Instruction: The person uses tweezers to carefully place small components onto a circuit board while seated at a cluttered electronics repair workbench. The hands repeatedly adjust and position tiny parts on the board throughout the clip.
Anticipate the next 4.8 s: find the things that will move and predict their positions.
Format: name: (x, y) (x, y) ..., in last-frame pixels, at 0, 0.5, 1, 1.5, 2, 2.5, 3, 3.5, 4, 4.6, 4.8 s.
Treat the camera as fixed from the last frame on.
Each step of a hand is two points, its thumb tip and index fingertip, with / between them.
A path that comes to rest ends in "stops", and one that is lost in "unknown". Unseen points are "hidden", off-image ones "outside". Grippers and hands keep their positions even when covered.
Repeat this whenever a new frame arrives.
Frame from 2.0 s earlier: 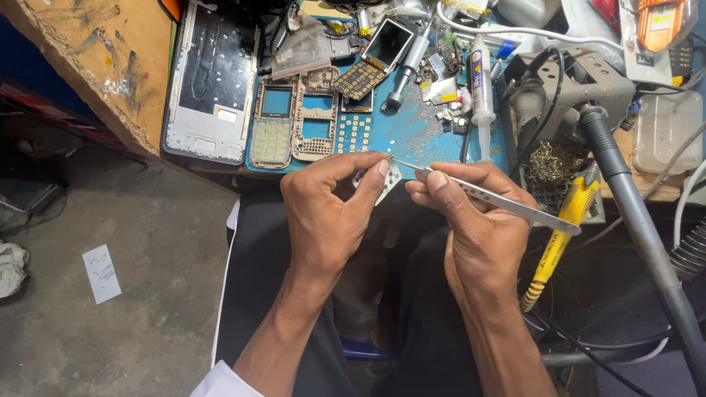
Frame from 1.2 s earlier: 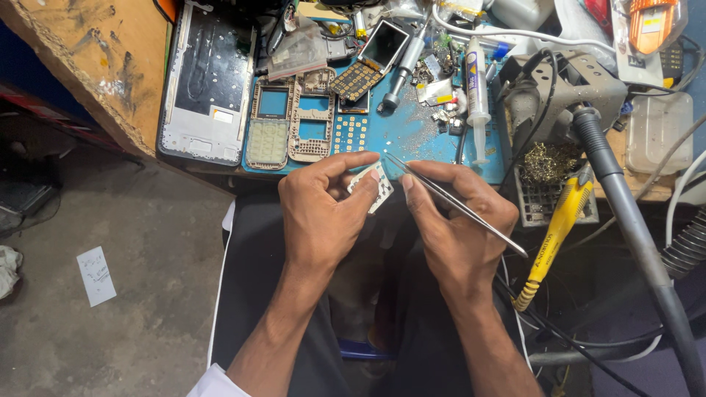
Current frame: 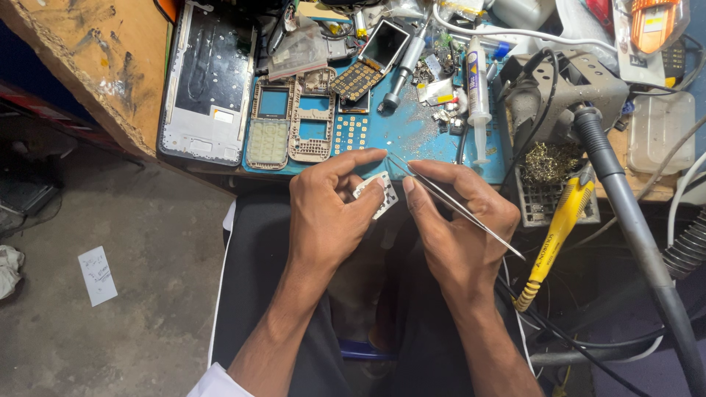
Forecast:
metal tweezers: (457, 207) (458, 207) (459, 207) (477, 203) (471, 194) (467, 182) (472, 184) (475, 187) (477, 212) (469, 209) (469, 209)
small white keypad contact sheet: (378, 194) (379, 194) (379, 194) (386, 183) (387, 172) (381, 154) (384, 163) (379, 160) (370, 159) stops
left hand: (380, 183)/(382, 152) (379, 184)/(385, 151) (380, 182)/(380, 157) (387, 169)/(377, 167) (387, 165)/(384, 157) (384, 160)/(387, 158) (385, 167)/(392, 167) (384, 157)/(388, 158) (380, 157)/(382, 154) stops
right hand: (409, 181)/(419, 162) (408, 183)/(418, 161) (410, 185)/(420, 163) (423, 171)/(429, 151) (409, 171)/(422, 151) (408, 153)/(423, 132) (411, 158)/(431, 135) (418, 158)/(434, 141) (420, 176)/(434, 158) (412, 182)/(422, 166) (411, 183)/(421, 166)

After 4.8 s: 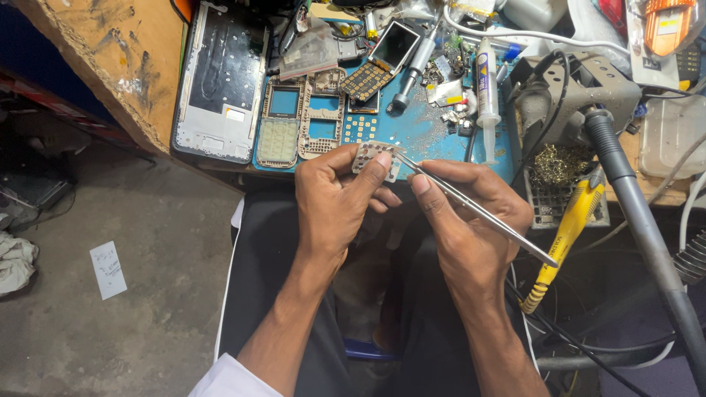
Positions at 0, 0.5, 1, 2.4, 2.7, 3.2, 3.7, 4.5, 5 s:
metal tweezers: (477, 210) (476, 210) (476, 210) (475, 208) (476, 208) (476, 207) (468, 215) (464, 220) (459, 226)

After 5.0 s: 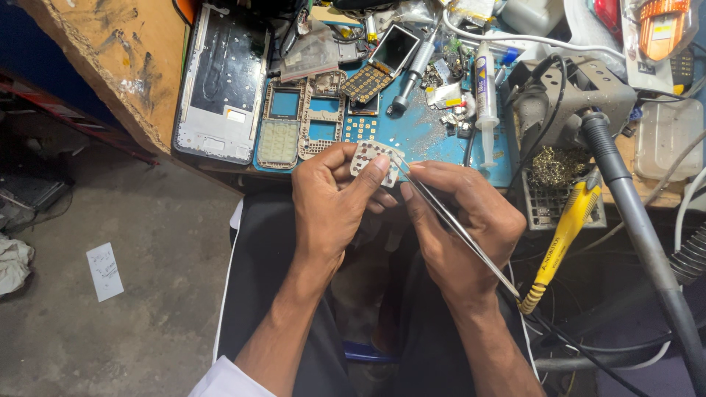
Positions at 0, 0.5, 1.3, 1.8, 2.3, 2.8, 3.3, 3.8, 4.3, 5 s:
metal tweezers: (458, 228) (450, 230) (465, 226) (471, 222) (470, 219) (470, 218) (473, 218) (476, 218) (485, 215) (492, 211)
right hand: (406, 188)/(418, 170) (403, 187)/(414, 170) (414, 183)/(427, 163) (418, 181)/(430, 162) (415, 183)/(428, 165) (416, 185)/(428, 168) (416, 186)/(425, 167) (420, 183)/(426, 167) (424, 181)/(427, 169) (431, 179)/(436, 165)

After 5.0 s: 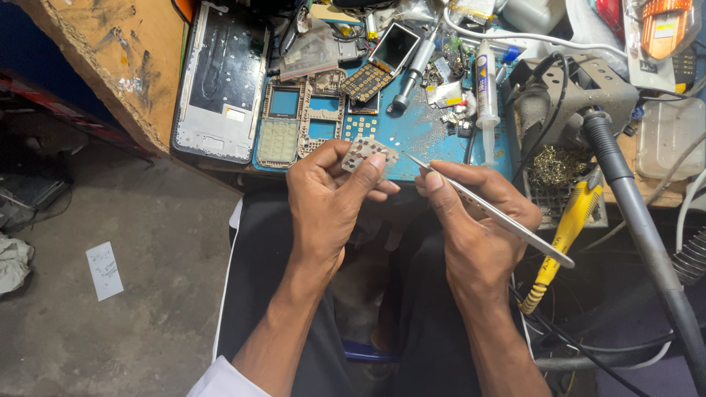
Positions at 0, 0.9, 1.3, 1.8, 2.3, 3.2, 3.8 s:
metal tweezers: (492, 211) (455, 227) (454, 228) (473, 215) (479, 214) (484, 223) (465, 230)
small white keypad contact sheet: (370, 157) (355, 157) (356, 157) (375, 166) (389, 176) (386, 171) (374, 164)
left hand: (379, 157)/(379, 157) (366, 155)/(362, 161) (367, 153)/(363, 162) (383, 166)/(383, 163) (403, 183)/(397, 161) (393, 173)/(394, 178) (381, 164)/(381, 174)
right hand: (431, 178)/(436, 164) (404, 179)/(410, 165) (402, 184)/(411, 169) (425, 176)/(437, 156) (422, 180)/(433, 162) (428, 182)/(440, 167) (411, 194)/(421, 180)

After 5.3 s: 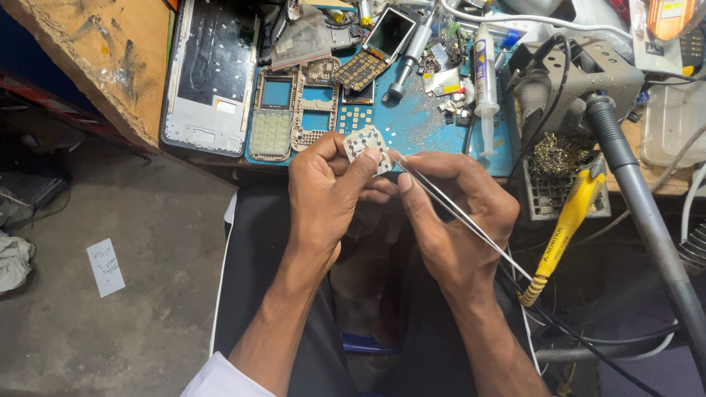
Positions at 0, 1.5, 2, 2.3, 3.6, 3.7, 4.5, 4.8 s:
metal tweezers: (463, 218) (472, 214) (470, 215) (470, 215) (478, 212) stops

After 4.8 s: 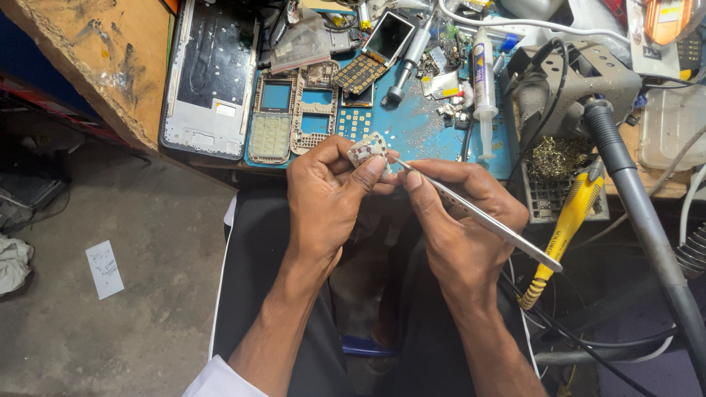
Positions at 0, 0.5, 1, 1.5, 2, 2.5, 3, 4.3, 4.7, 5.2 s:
metal tweezers: (478, 214) (473, 211) (457, 224) (442, 215) (454, 225) (476, 207) (474, 205) (478, 216) (478, 223) (478, 222)
small white keypad contact sheet: (370, 154) (358, 149) (356, 147) (355, 147) (356, 147) (378, 154) (389, 162) (376, 161) stops
left hand: (381, 158)/(377, 161) (368, 148)/(365, 153) (368, 146)/(368, 152) (367, 146)/(367, 154) (367, 146)/(367, 153) (385, 157)/(388, 156) (395, 164)/(396, 157) (385, 158)/(389, 161) stops
right hand: (414, 174)/(420, 164) (415, 172)/(422, 160) (405, 172)/(414, 162) (400, 178)/(410, 168) (401, 177)/(415, 166) (424, 164)/(439, 151) (415, 165)/(428, 155) (414, 170)/(430, 158) stops

